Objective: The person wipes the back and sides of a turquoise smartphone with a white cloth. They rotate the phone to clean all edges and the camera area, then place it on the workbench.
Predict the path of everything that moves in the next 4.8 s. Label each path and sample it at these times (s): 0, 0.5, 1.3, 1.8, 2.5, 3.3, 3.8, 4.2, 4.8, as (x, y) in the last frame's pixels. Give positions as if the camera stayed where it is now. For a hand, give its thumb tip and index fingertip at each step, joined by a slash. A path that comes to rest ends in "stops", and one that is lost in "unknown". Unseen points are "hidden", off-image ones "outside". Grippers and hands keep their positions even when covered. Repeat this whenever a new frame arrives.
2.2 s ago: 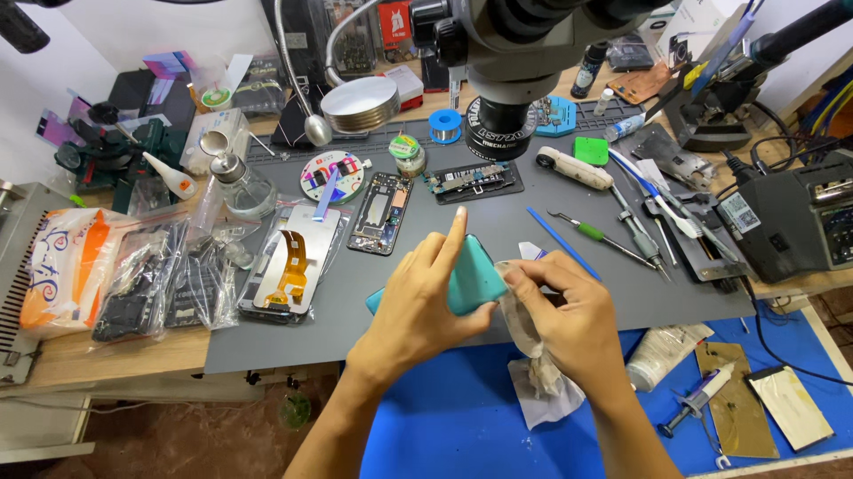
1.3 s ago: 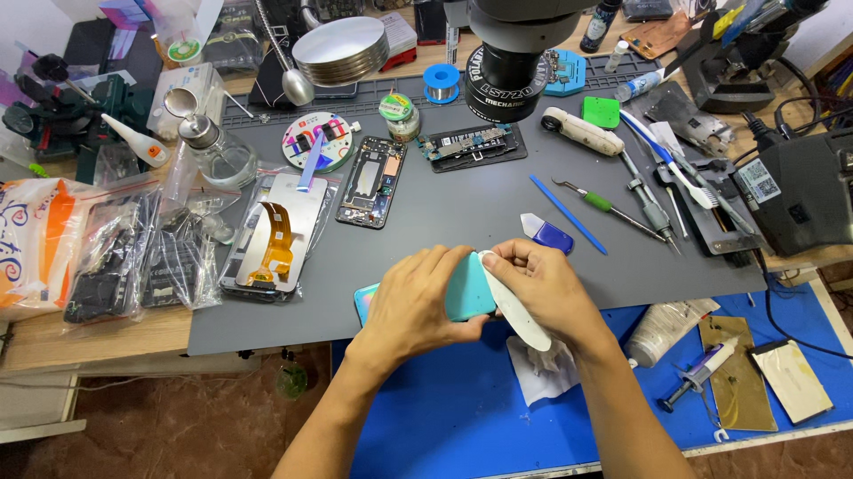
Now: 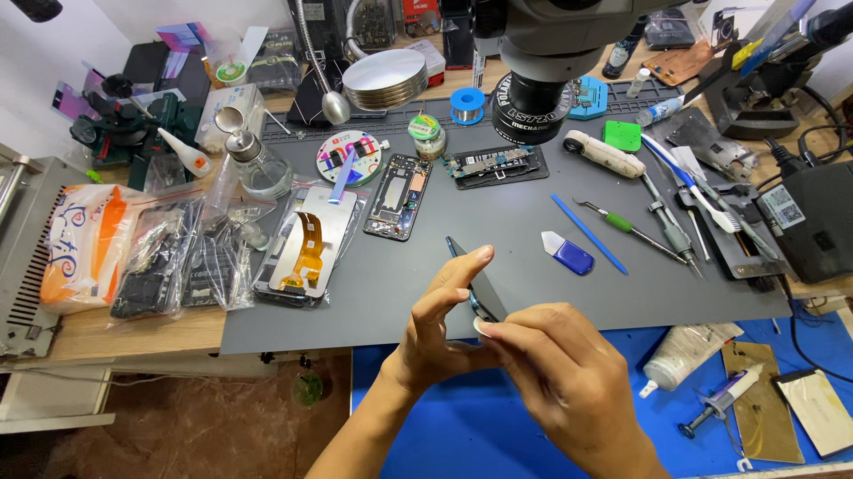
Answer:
turquoise smartphone: (477, 286) (485, 295) (488, 279) (488, 271) (473, 298) (457, 301) (459, 300) stops
thin white oblong pry card: (484, 327) (551, 365) (506, 310) (525, 290) (526, 350) (549, 313) (548, 312) (575, 330) (563, 345)
left hand: (514, 348)/(468, 301) (523, 343)/(478, 292) (518, 320)/(476, 259) (528, 305)/(491, 233) (495, 321)/(510, 291) (509, 314)/(506, 305) (513, 310)/(513, 302) stops
right hand: (497, 341)/(486, 325) (522, 346)/(518, 338) (522, 321)/(507, 307) (525, 300)/(521, 289) (550, 345)/(515, 302) (532, 303)/(526, 297) (530, 309)/(525, 299) (552, 317)/(543, 303) (540, 315)/(534, 306)

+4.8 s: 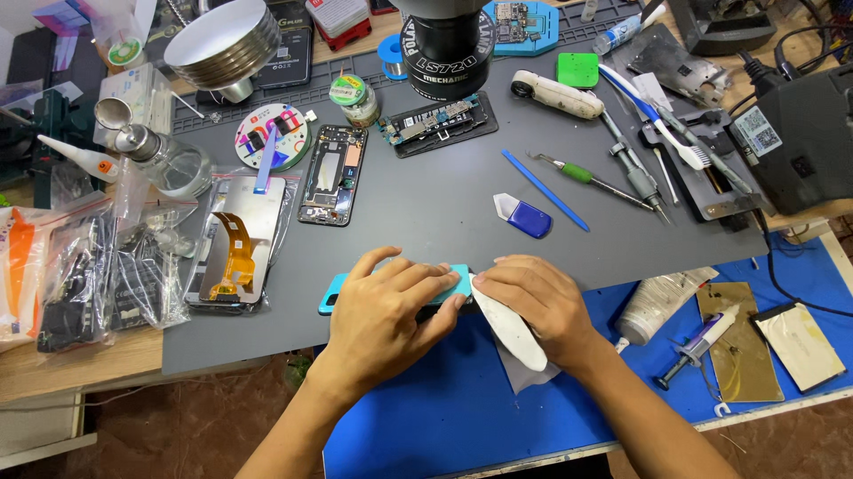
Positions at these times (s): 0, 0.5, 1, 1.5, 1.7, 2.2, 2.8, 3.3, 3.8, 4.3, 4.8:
turquoise smartphone: (400, 290) (401, 290) (401, 303) (398, 297) (408, 280) (410, 299) (403, 293) (404, 294) (408, 297) (407, 299) (410, 305)
thin white oblong pry card: (509, 326) (515, 322) (505, 329) (482, 321) (471, 305) (459, 257) (445, 252) (442, 252) (441, 258) (458, 269) (436, 251)
left hand: (458, 293)/(455, 281) (459, 296)/(456, 282) (468, 333)/(450, 299) (432, 326)/(414, 246) (451, 305)/(410, 234) (404, 256)/(412, 236) (403, 245)/(406, 218) (398, 245)/(402, 216) (404, 249)/(406, 218) (407, 253)/(409, 219) (418, 263)/(421, 223)
right hand: (482, 297)/(476, 286) (484, 287)/(472, 277) (528, 279)/(524, 251) (467, 275)/(472, 275) (457, 248)/(468, 266) (467, 213)/(465, 224) (447, 211)/(446, 227) (445, 213)/(443, 230) (438, 212)/(438, 233) (437, 225)/(443, 235) (432, 213)/(432, 239)

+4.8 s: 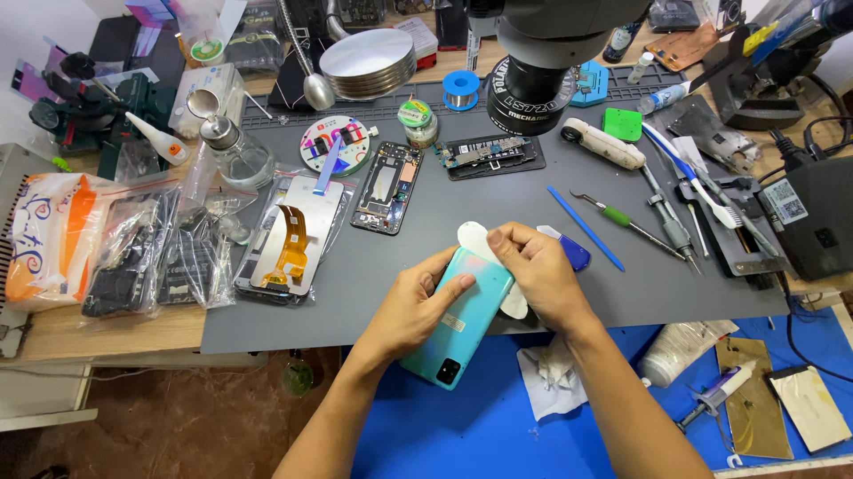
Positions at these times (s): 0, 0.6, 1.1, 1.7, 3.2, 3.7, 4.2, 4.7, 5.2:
turquoise smartphone: (456, 317) (458, 313) (456, 259) (461, 275) (464, 288) (461, 278) (447, 277) (488, 315) (487, 314)
thin white oblong pry card: (496, 267) (514, 243) (534, 270) stops
left hand: (472, 278)/(474, 242) (470, 279)/(471, 244) (441, 255)/(435, 225) (416, 268)/(495, 234) (426, 288)/(506, 255) (415, 279)/(496, 253) (397, 269)/(487, 248) (505, 382)/(499, 259) (499, 373)/(491, 270)
right hand: (489, 234)/(484, 258) (529, 209)/(519, 221) (478, 248)/(496, 203) (532, 286)/(531, 298) (500, 293)/(482, 283) (487, 288)/(486, 286) (481, 279)/(477, 285) (538, 325)/(534, 319) (526, 316)/(524, 316)

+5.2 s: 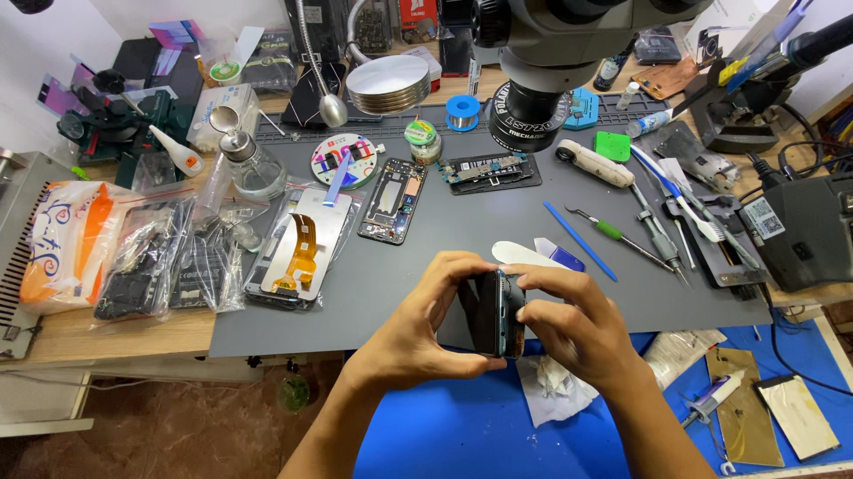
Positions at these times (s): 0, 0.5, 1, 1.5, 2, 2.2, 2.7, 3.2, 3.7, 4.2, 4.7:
turquoise smartphone: (490, 313) (464, 297) (460, 285) (431, 284) (418, 274) (424, 272) (422, 280) (423, 283) (407, 274) stops
thin white oblong pry card: (533, 261) (533, 261) (533, 261) (533, 261) (533, 261) (533, 261) (533, 261) (523, 261) (475, 313) (474, 323) (487, 320)
left hand: (502, 367)/(495, 270) (497, 328)/(453, 255) (490, 312)/(441, 253) (438, 291)/(408, 239) (425, 278)/(403, 233) (431, 287)/(409, 233) (409, 271)/(402, 238) (456, 313)/(404, 246) (436, 286)/(378, 243) (445, 293)/(387, 252) (454, 294)/(387, 247)
right hand: (527, 315)/(524, 315) (544, 302)/(525, 284) (501, 305)/(491, 304) (480, 295)/(465, 292) (450, 314)/(443, 295) (441, 320)/(442, 294) (456, 298)/(447, 284) (510, 260)/(525, 249) (455, 315)/(454, 309) (442, 313)/(457, 321) (449, 312)/(457, 323)

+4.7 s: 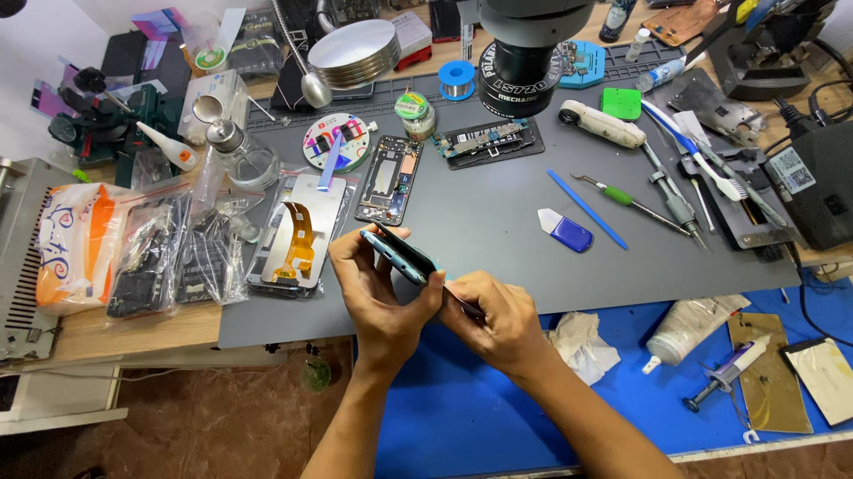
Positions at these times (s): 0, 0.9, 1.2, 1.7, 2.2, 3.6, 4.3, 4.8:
turquoise smartphone: (404, 258) (407, 259) (416, 280) (429, 294) (408, 275) (404, 261) (412, 273) (426, 261)
thin white oblong pry card: (467, 306) (471, 300) (515, 281) (505, 318) (491, 301) (466, 302) (514, 291) (489, 261)
left hand: (449, 276)/(376, 231) (451, 278)/(382, 230) (450, 310)/(384, 243) (459, 325)/(404, 264) (435, 294)/(374, 244) (449, 279)/(379, 233) (440, 308)/(387, 237) (410, 301)/(412, 228)
right hand: (446, 294)/(455, 305) (460, 290)/(475, 306) (496, 268)/(493, 280) (474, 303)/(471, 319) (474, 299)/(488, 284) (452, 288)/(460, 301) (502, 281)/(511, 290) (446, 268)/(451, 229)

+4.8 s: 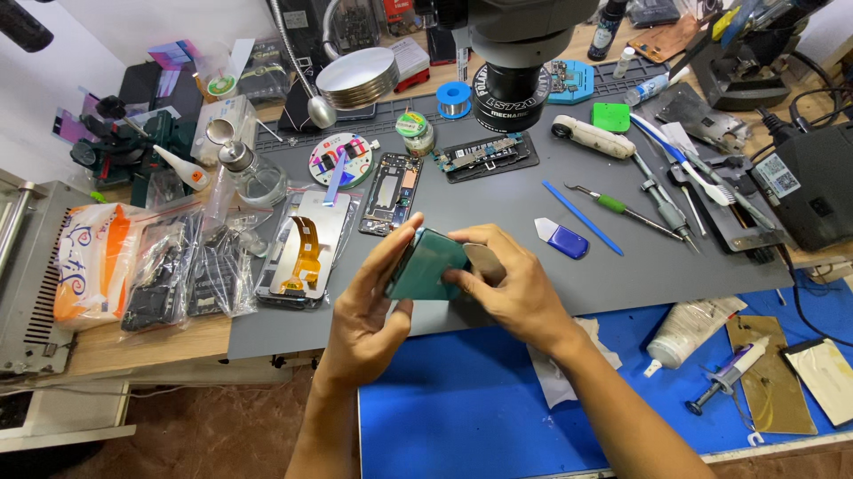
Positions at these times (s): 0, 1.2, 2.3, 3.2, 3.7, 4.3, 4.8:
turquoise smartphone: (426, 266) (419, 256) (437, 299) (469, 251) (466, 256) (463, 259) (470, 267)
thin white oblong pry card: (485, 263) (465, 291) (488, 315) (515, 262) (507, 267) (490, 288) (492, 295)
left hand: (412, 304)/(411, 233) (440, 258)/(404, 243) (444, 322)/(417, 320) (471, 231)/(476, 227) (472, 240)/(476, 236) (487, 248)/(475, 245) (504, 247)/(476, 257)
right hand: (446, 272)/(450, 235) (435, 281)/(459, 290) (479, 318)/(479, 310) (509, 257)/(506, 262) (498, 264)/(497, 266) (492, 281)/(489, 278) (489, 289)/(498, 289)

